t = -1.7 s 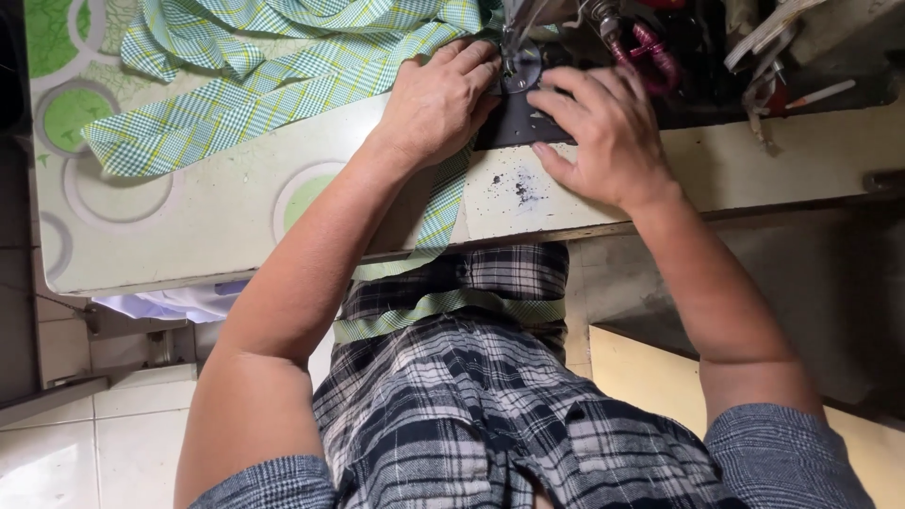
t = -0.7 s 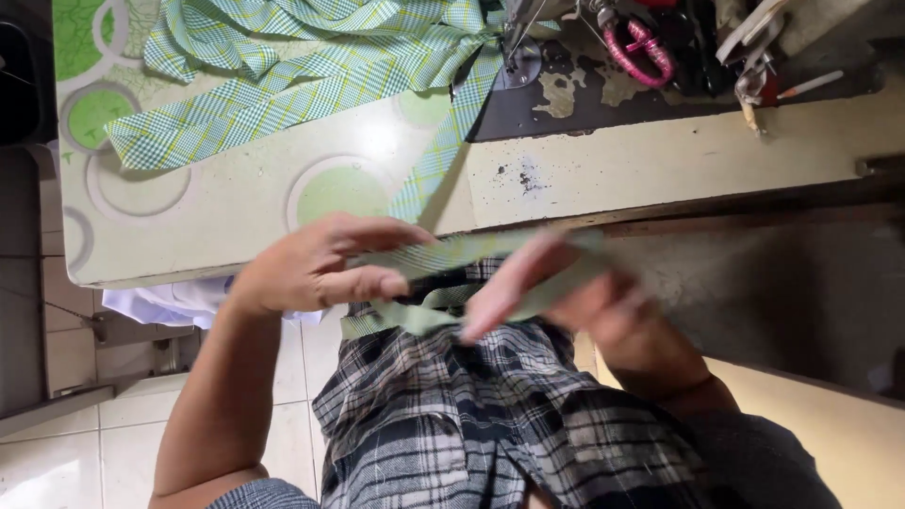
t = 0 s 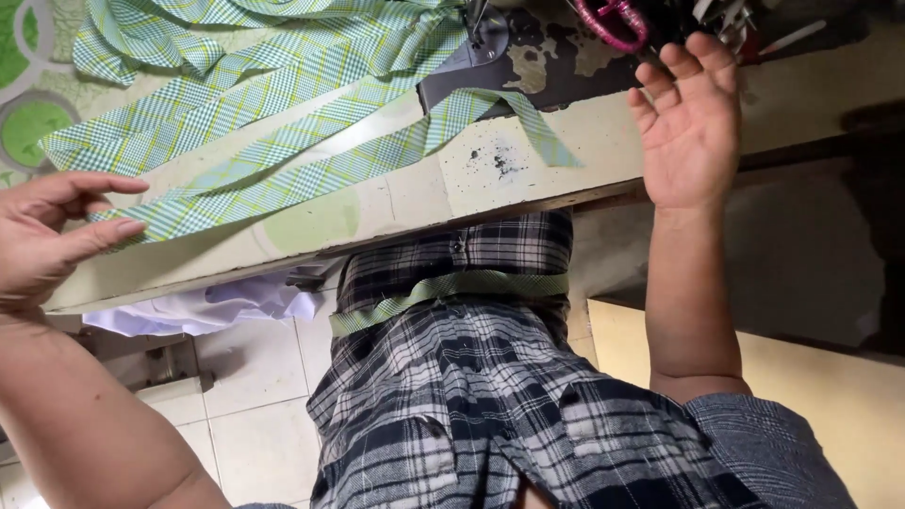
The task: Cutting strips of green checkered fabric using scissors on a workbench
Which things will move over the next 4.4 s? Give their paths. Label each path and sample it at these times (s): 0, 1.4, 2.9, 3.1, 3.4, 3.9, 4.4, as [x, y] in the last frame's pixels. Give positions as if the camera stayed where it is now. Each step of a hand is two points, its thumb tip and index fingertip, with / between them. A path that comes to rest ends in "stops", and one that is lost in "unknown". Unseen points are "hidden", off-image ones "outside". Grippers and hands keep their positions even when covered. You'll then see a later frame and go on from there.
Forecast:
green checkered fabric strip: [290, 187] [309, 189] [330, 170] stops
green checkered fabric strip: [450, 284] [450, 284] [464, 278] [464, 272] [452, 260] [504, 236] [520, 247]
left hand: [140, 224]/[134, 183] [133, 206]/[132, 199] unknown
right hand: [700, 83]/[697, 45] [457, 161]/[450, 158] [565, 290]/[571, 276] [546, 279]/[551, 275] [503, 277]/[501, 265] [588, 240]/[581, 233] [633, 207]/[636, 206]

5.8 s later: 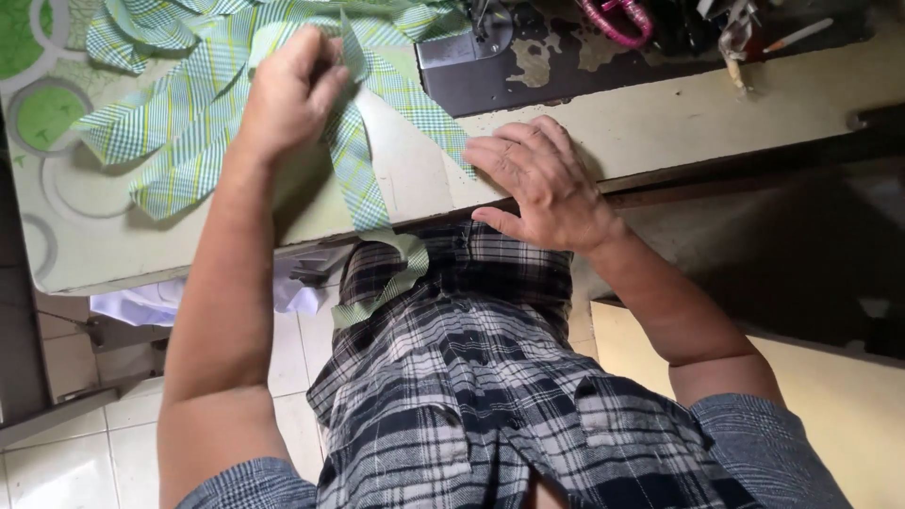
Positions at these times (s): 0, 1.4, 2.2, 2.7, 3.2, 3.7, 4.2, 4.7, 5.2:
green checkered fabric strip: [198, 163] [201, 151] [191, 155] [186, 156] [193, 151] [197, 139] [192, 142] stops
green checkered fabric strip: [361, 191] [412, 229] [411, 231] [415, 239] [406, 252] [410, 215] stops
left hand: [344, 74]/[327, 73] [452, 163]/[454, 144] [448, 157]/[458, 150] [447, 159]/[444, 162] [458, 144]/[465, 134] [459, 91]/[472, 66] [462, 82]/[466, 62] [459, 80]/[465, 60] [461, 73]/[464, 64]
right hand: [475, 221]/[467, 153] [479, 227]/[474, 166] [483, 231]/[478, 164] [476, 232]/[472, 160] [494, 207]/[478, 138] [499, 151]/[486, 74] [498, 135]/[484, 65] [498, 129]/[483, 61] [493, 120]/[480, 53]

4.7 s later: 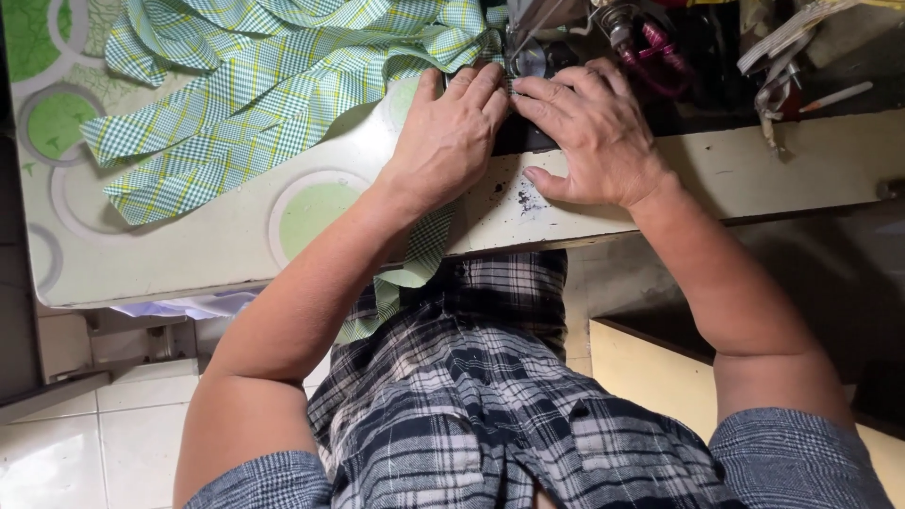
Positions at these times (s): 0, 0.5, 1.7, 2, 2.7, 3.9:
green checkered fabric strip: [426, 247] [426, 243] [430, 227] [432, 229] [435, 253] [463, 216]
left hand: [491, 115]/[497, 93] [493, 109]/[497, 98] [495, 95]/[499, 64] [493, 90]/[496, 53] [393, 349]/[388, 337] [175, 93]/[159, 67]
right hand: [526, 170]/[517, 99] [522, 160]/[515, 90] [549, 130]/[557, 80] [556, 124]/[560, 86] [546, 187]/[543, 179] [733, 296]/[716, 269]

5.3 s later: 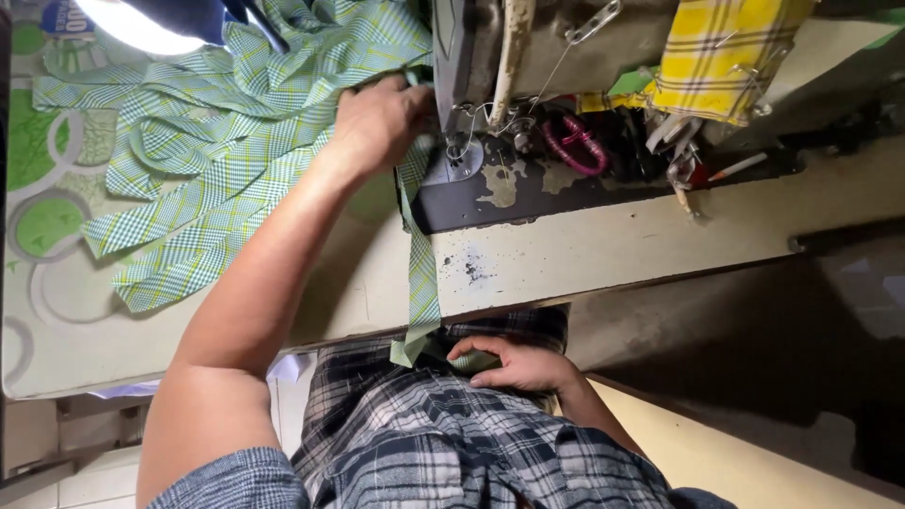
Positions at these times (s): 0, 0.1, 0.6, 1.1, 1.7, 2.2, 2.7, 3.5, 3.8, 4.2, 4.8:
pink-handled scissors: [573, 141] [573, 141] [573, 141] [573, 141] [580, 180] [459, 337] [325, 380] [318, 371] [243, 400] [324, 378] [394, 364]
green checkered fabric strip: [191, 262] [191, 262] [238, 231] [207, 268] [163, 322] [163, 322] [163, 322] [163, 322] [163, 322] [168, 289] [206, 279]
green checkered fabric strip: [421, 283] [420, 284] [369, 278] [314, 301] [314, 301] [314, 301] [314, 301] [314, 301] [318, 315] [412, 296] [432, 337]
green checkered fabric strip: [156, 222] [156, 222] [87, 291] [112, 268] stops
pile of green checkered fabric strips: [290, 92] [307, 86] [289, 67] [261, 155] stops
left hand: [428, 119]/[424, 108] [399, 98]/[390, 87] [265, 98]/[254, 96] [289, 293]/[288, 250] [374, 432]/[383, 415] [437, 384]/[427, 333] [333, 427]/[327, 374] [319, 404]/[330, 380] [243, 445]/[273, 411] [316, 427]/[329, 412] [392, 411]/[393, 390]
right hand: [472, 383]/[452, 362] [478, 382]/[458, 360] [477, 389]/[459, 349] [561, 222]/[550, 185] [543, 116]/[564, 96] [441, 327]/[433, 271] [338, 275]/[321, 246] [351, 254]/[354, 252] [297, 298]/[295, 262] [433, 305]/[412, 309] [455, 336]/[446, 323]

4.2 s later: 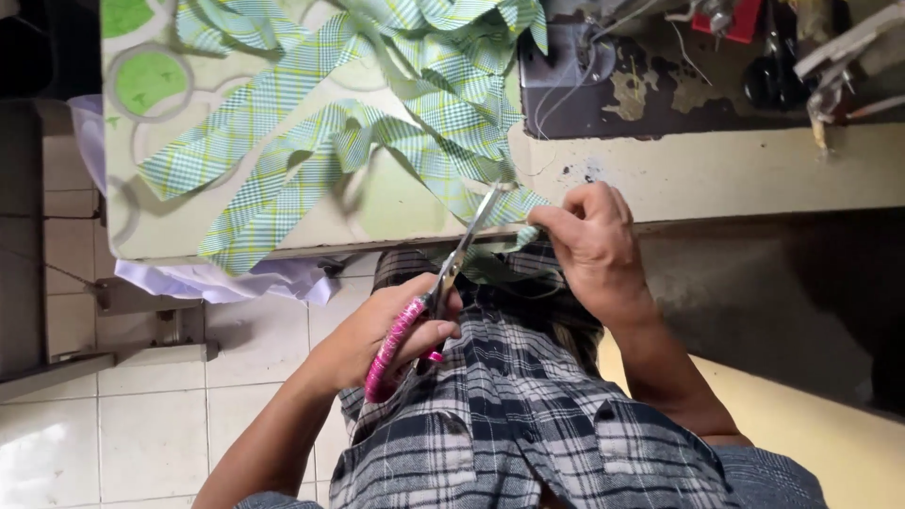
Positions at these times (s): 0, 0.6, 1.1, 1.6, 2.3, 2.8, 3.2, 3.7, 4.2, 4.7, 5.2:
pink-handled scissors: [443, 280] [506, 276] [508, 277] [509, 279] [445, 261] [452, 243] [461, 232] [444, 270] [473, 300] [499, 300] [505, 280]
green checkered fabric strip: [290, 167] [348, 155] [352, 154] [350, 155] [365, 155] hidden hidden hidden hidden hidden hidden
green checkered fabric strip: [520, 212] [552, 252] [553, 256] [552, 267] [542, 294] stops
green checkered fabric strip: [247, 110] [247, 110] [247, 110] [247, 110] [247, 110] [278, 113] [277, 113] [262, 115] [262, 115] [262, 115] hidden
pile of green checkered fabric strips: [431, 49] [431, 49] [431, 49] [431, 49] [431, 49] [431, 49] [431, 49] [431, 49] [473, 77] [463, 102] [470, 98]
left hand: [453, 323]/[456, 312] [508, 321]/[503, 302] [512, 311]/[511, 292] [515, 317]/[513, 299] [453, 303]/[450, 287] [458, 279]/[446, 270] [457, 271]/[445, 257] [425, 289]/[420, 298] [490, 335]/[484, 326] [524, 325]/[526, 304] [535, 308]/[533, 281]
right hand: [550, 221]/[530, 222] [588, 250]/[571, 238] [579, 249]/[573, 241] [571, 256]/[571, 251] [554, 235]/[569, 194] [539, 231]/[523, 215] [542, 233]/[523, 216] [563, 222]/[558, 196] [530, 154]/[543, 148] [518, 172]/[531, 166] [520, 179]/[526, 173]

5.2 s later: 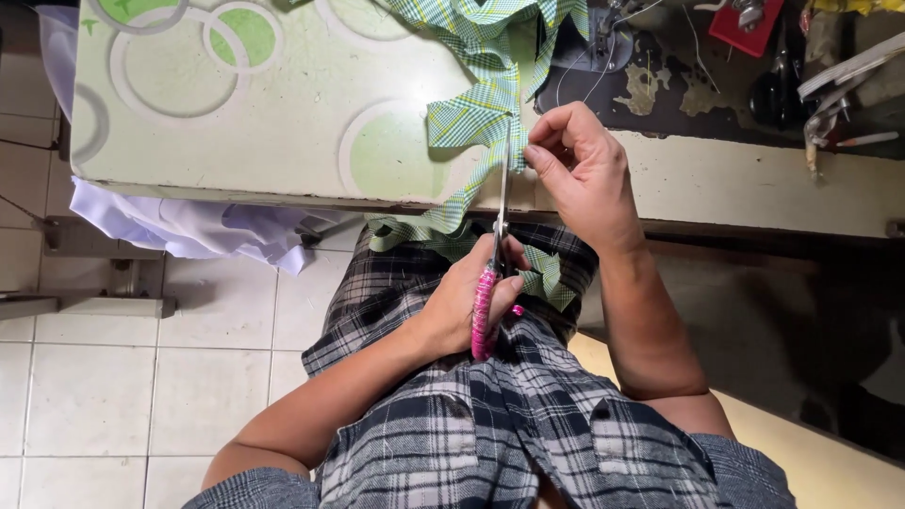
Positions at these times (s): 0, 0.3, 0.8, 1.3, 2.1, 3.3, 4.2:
pink-handled scissors: [498, 247] [499, 249] [503, 253] [500, 247] [491, 249] [530, 265] [482, 291]
pile of green checkered fabric strips: [488, 49] [489, 53] [483, 70] [478, 65] [473, 64] [476, 34] [476, 34]
left hand: [524, 280]/[524, 255] [524, 277]/[523, 249] [526, 281]/[524, 251] [522, 275]/[522, 251] [514, 284]/[516, 264] [525, 302]/[520, 278] [411, 382]/[465, 360]
right hand: [526, 146]/[533, 140] [520, 152]/[536, 143] [521, 154]/[534, 155] [517, 159]/[529, 160] [507, 160]/[521, 161] [576, 230]/[574, 188] [531, 213]/[461, 249]

